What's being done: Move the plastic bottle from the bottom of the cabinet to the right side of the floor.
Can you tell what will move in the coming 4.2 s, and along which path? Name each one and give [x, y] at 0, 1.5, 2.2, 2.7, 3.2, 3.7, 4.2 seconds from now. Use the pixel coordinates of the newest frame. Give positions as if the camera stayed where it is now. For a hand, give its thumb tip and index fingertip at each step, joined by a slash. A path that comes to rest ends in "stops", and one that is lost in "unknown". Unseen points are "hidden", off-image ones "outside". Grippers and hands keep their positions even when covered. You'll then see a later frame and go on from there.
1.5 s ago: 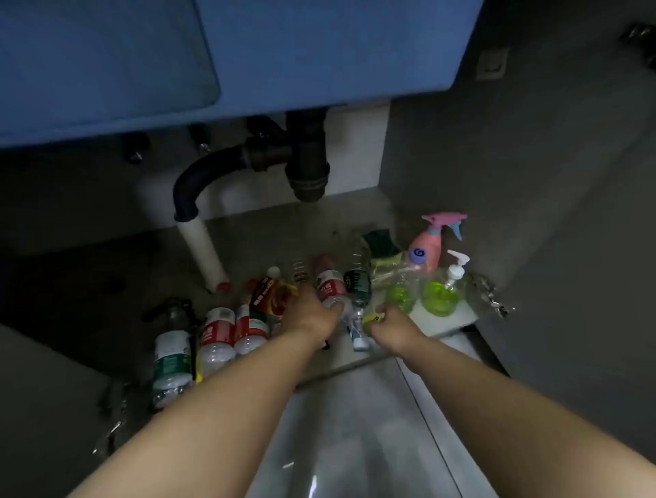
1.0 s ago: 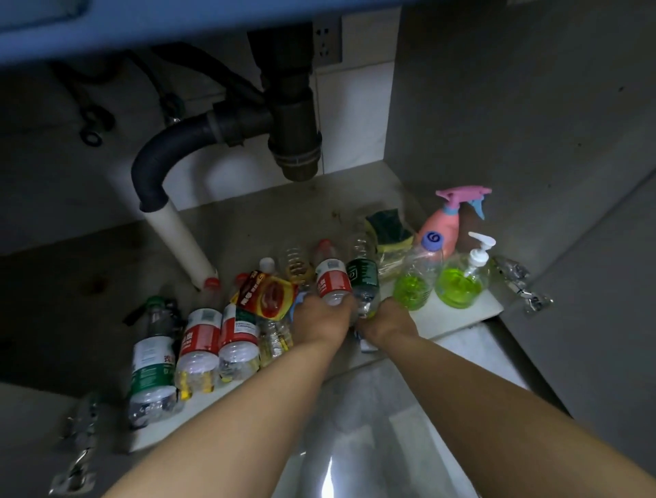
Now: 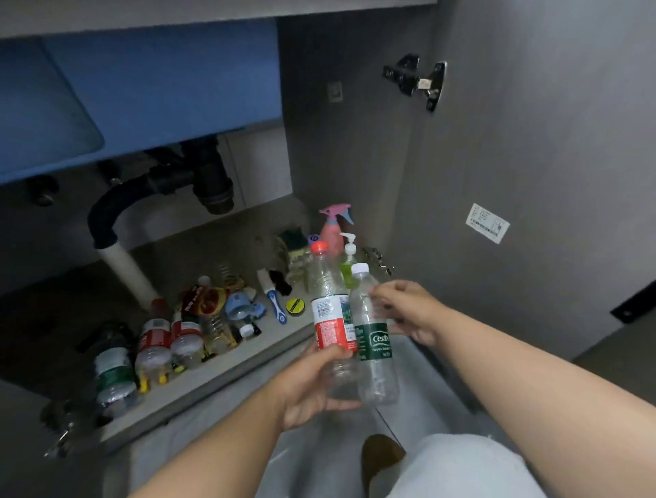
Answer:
clear bottle with red cap and red label: [331, 313] [372, 338] [370, 323] stops
clear bottle with white cap and dark green label: [372, 337] [394, 321] stops
red-capped bottle with landscape picture label: [187, 333] [187, 333] [187, 333] [187, 333] [185, 325] [168, 323] [172, 322]
clear bottle with light blue label: [237, 301] [237, 301] [237, 301] [237, 301] [239, 302] [248, 275] [268, 266]
left hand: [358, 361]/[356, 337] [387, 355]/[370, 341] [372, 357]/[369, 341] [221, 342]/[231, 337] [203, 332]/[175, 333] [176, 326]/[161, 330] [183, 356]/[180, 344]
right hand: [366, 290]/[373, 294] [404, 355]/[410, 354] [387, 377]/[382, 382] [294, 346]/[295, 345] [234, 328]/[250, 328] [250, 298]/[259, 307] [279, 252]/[293, 261]

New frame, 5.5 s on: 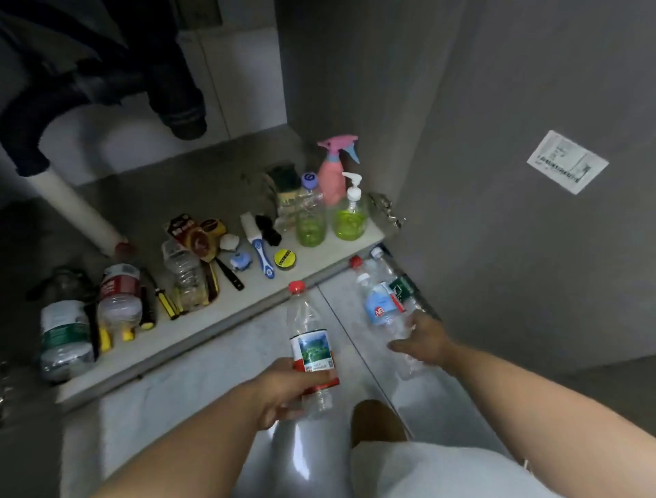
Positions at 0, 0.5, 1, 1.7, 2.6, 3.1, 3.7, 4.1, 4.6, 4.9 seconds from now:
red-capped bottle with landscape picture label: [311, 349] [330, 326] [346, 308] [332, 299] stops
clear bottle with light blue label: [385, 313] [358, 293] [362, 290] [362, 290] [362, 290] [362, 290] [362, 290] [362, 290] hidden hidden
clear bottle with red cap and red label: [120, 291] [120, 291] [120, 291] [120, 291] [124, 278] [179, 247] [351, 319] [353, 306] [357, 303] [358, 303]
clear bottle with white and orange label: [184, 272] [184, 272] [184, 272] [184, 272] [174, 258] [222, 227] [391, 289] [384, 280] [379, 279] [379, 279]
left hand: [339, 375]/[329, 370] [352, 342]/[332, 339] [368, 322]/[342, 309] [289, 320]/[294, 295] [136, 294]/[108, 291] [213, 275]/[207, 257] [380, 341]/[347, 327] [380, 325]/[348, 311] [378, 313]/[343, 307] [378, 311]/[342, 306]
right hand: [389, 347]/[404, 330] [363, 318]/[382, 298] [369, 308]/[388, 298] [339, 310]/[334, 306] [159, 285]/[201, 275] [247, 269]/[262, 255] [402, 327]/[428, 305] [382, 323]/[410, 298] [389, 318]/[404, 299] [393, 312]/[403, 299]

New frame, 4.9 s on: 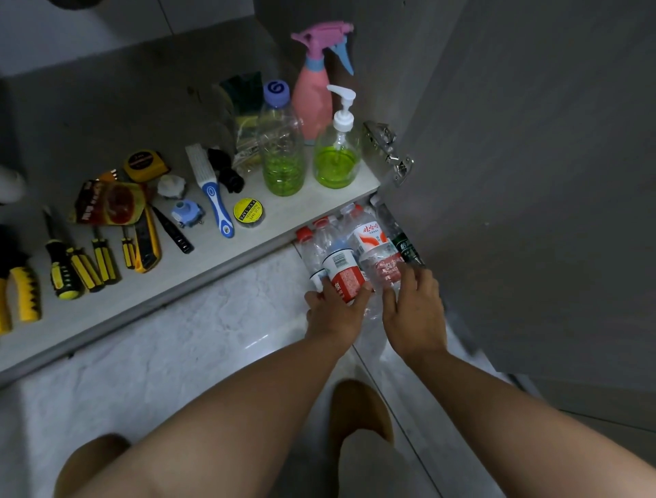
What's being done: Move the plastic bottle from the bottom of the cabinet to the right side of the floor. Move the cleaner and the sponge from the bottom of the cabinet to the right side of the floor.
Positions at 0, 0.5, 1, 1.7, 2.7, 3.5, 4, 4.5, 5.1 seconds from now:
green-capped bottle with green and white label: outside outside outside [86, 215] [307, 243] [364, 257] [371, 272] stops
red and yellow blister pack: [110, 203] [110, 203] [110, 203] [110, 203] [164, 190] [306, 289] [273, 303] [280, 283] [280, 273]
left hand: [367, 282]/[323, 272] [322, 272]/[310, 274] outside [95, 261]/[58, 223] [184, 214]/[163, 183] [315, 313]/[306, 269] [289, 333]/[279, 290] [211, 319]/[214, 307] [214, 327]/[216, 315]
right hand: [387, 284]/[399, 268] [372, 265]/[370, 260] [142, 267]/[152, 266] [36, 231]/[93, 210] [305, 274]/[321, 234] [354, 275]/[389, 242] [286, 296]/[305, 304] [281, 308]/[283, 299] [282, 300]/[295, 294]

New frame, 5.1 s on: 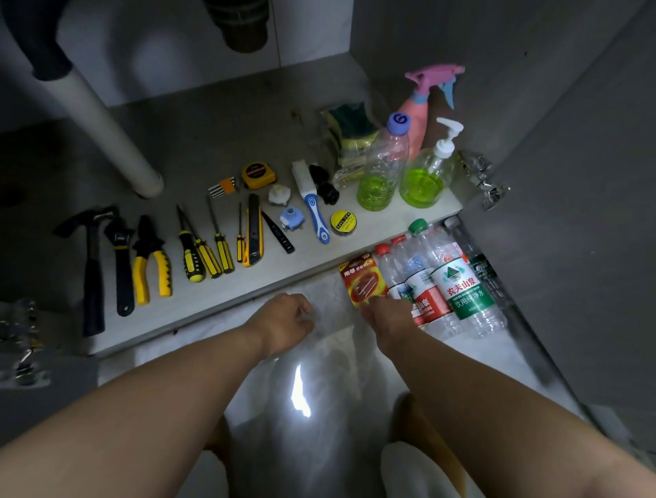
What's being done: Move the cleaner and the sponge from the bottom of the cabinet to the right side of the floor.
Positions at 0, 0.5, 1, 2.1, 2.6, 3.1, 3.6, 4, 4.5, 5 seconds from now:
pump bottle of green soap: [425, 178] [425, 178] [425, 178] [385, 248] [304, 299] [322, 294] [318, 311] [330, 301] [335, 295] [343, 301]
purple-capped bottle of green liquid: [383, 167] [383, 167] [383, 167] [383, 167] [378, 175] [435, 303] [376, 321] [377, 320] [382, 318] [386, 337]
left hand: [311, 321]/[310, 312] [273, 297]/[278, 285] [270, 261]/[273, 259] [412, 256]/[384, 197] [323, 299]/[314, 262] [361, 320]/[348, 264] [334, 324]/[319, 301] [329, 307]/[318, 285] [340, 289]/[333, 281] [349, 304]/[344, 291]
right hand: [366, 305]/[374, 302] [347, 302]/[343, 297] [348, 211]/[351, 216] [405, 164]/[401, 172] [384, 149]/[387, 128] [462, 278]/[472, 264] [395, 316]/[390, 306] [394, 321]/[391, 300] [397, 319]/[391, 301] [410, 325]/[409, 313]

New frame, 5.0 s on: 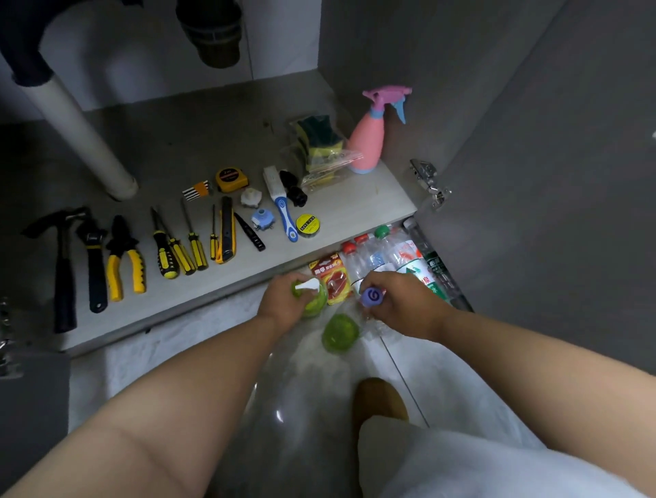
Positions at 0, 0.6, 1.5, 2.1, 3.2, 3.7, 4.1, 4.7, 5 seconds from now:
pump bottle of green soap: [312, 296] [400, 361] [414, 357] [429, 355] stops
purple-capped bottle of green liquid: [348, 322] [482, 356] [463, 323] stops
pink spray bottle: [367, 139] [367, 139] [367, 139] [367, 139] [378, 140] [327, 211] [352, 305] [348, 312] [352, 315]
left hand: [315, 295]/[311, 284] [421, 348]/[413, 333] [410, 358]/[415, 340] [372, 319]/[375, 313] [312, 186]/[316, 170] [348, 232]/[324, 184] [351, 335]/[358, 286] [354, 282]/[354, 276] [357, 298]/[358, 294]
right hand: [366, 308]/[365, 298] [508, 346]/[499, 339] [404, 370]/[429, 345] [420, 401]/[424, 406] [389, 91]/[405, 94] [327, 149]/[326, 140] [345, 315]/[356, 281] [346, 322]/[352, 290] [367, 327]/[362, 301]

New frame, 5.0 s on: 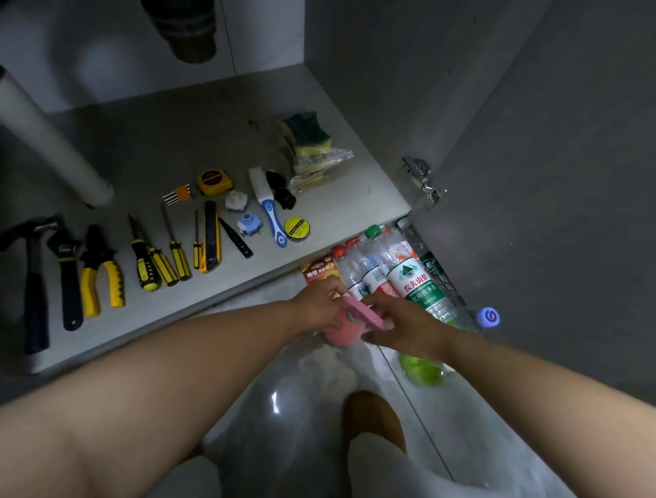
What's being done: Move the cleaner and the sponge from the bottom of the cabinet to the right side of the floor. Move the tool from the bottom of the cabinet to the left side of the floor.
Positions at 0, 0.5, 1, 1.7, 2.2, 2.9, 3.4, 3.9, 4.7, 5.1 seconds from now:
green and yellow sponges in clear bag: [311, 146] [311, 146] [309, 143] [329, 146] [395, 202] [517, 430] [480, 392] [537, 409] hidden hidden
left hand: [351, 307]/[352, 302] [300, 278]/[307, 275] [294, 157]/[295, 155] [326, 136]/[326, 148] [389, 197]/[372, 201] [503, 346]/[503, 344] [429, 315]/[436, 312] [403, 323]/[410, 319] [73, 301]/[44, 266] [60, 311]/[27, 295]
right hand: [362, 337]/[356, 309] [349, 315]/[353, 296] [334, 136]/[353, 143] [337, 147]/[333, 154] [395, 204]/[381, 209] [516, 433]/[511, 431] [476, 390]/[483, 403] [473, 370]/[489, 374] [173, 275]/[180, 273] [177, 294]/[171, 299]

